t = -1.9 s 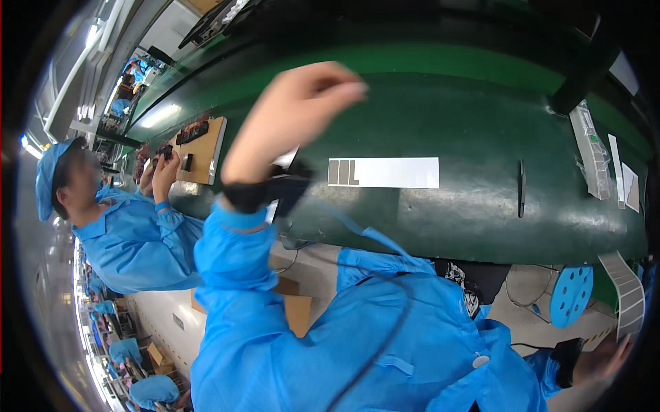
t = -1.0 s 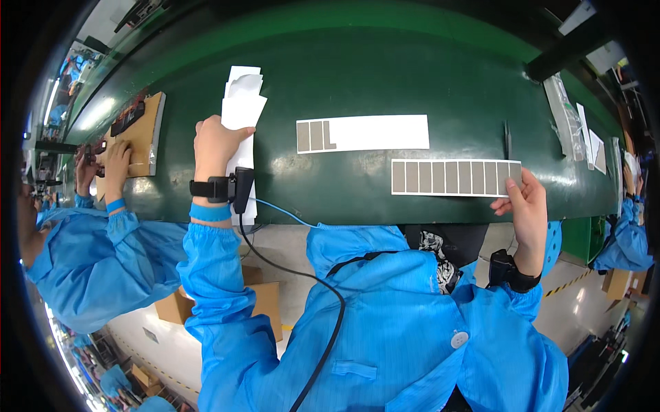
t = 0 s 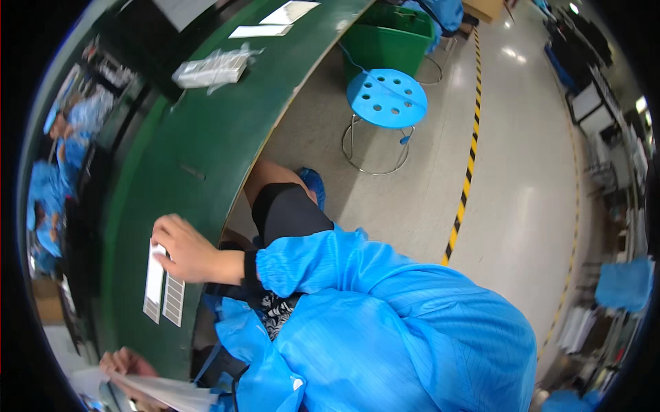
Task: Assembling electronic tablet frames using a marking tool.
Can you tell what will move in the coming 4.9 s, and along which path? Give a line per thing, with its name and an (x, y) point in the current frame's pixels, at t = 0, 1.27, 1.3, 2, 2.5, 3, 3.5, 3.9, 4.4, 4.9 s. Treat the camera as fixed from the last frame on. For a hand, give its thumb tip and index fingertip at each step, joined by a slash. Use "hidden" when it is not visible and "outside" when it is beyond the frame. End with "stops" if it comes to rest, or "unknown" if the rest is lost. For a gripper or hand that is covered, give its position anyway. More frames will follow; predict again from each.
full sheet of gray adhesive pads: (174, 291) hidden hidden (183, 283) (182, 291) (190, 295) (187, 282) (185, 278) (174, 291) (165, 274)
mostly used white sheet with a few gray pads: (155, 283) (155, 283) (155, 283) (155, 283) (155, 283) (155, 283) (155, 283) (156, 288) (134, 300) (181, 298)
bunch of white backing papers: (160, 391) (414, 28) (420, 27) hidden hidden hidden hidden hidden hidden hidden
left hand: (111, 371)/(111, 356) (234, 246)/(223, 218) (235, 246)/(224, 218) (250, 226)/(243, 202) (190, 305)/(173, 297) (181, 299)/(163, 295) (176, 296)/(156, 300) (173, 298)/(158, 304) (150, 334)/(147, 335) (181, 327)/(161, 316)
right hand: (158, 263)/(158, 252) (417, 22)/(413, 25) (420, 22)/(415, 26) (382, 73)/(387, 79) (193, 258)/(173, 253) (206, 260)/(185, 256) (203, 250)/(183, 243) (204, 248)/(193, 252) (206, 287)/(183, 282) (189, 279)/(170, 261)

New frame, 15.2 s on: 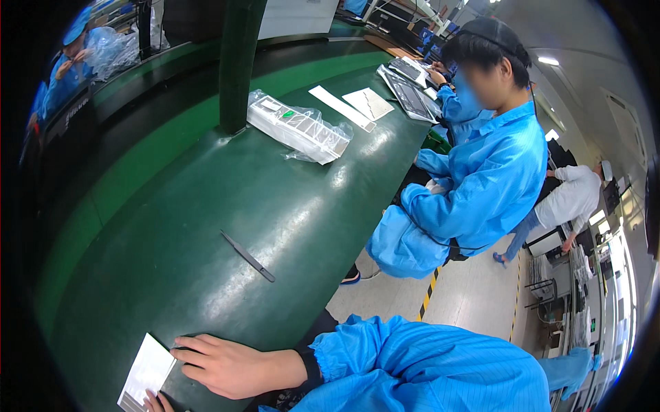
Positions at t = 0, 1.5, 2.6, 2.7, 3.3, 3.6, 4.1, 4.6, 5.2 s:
right hand: (208, 382)/(191, 368) (200, 380)/(192, 371) (197, 378)/(192, 369) stops

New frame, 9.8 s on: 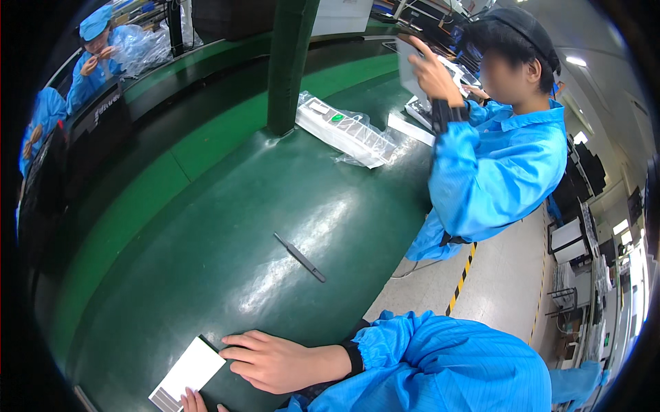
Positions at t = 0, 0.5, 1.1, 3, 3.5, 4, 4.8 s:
right hand: (247, 376)/(238, 367) (247, 376)/(239, 366) (249, 376)/(240, 366) (269, 361)/(243, 347) (244, 376)/(225, 358) (244, 378)/(227, 364) (242, 379)/(233, 366)

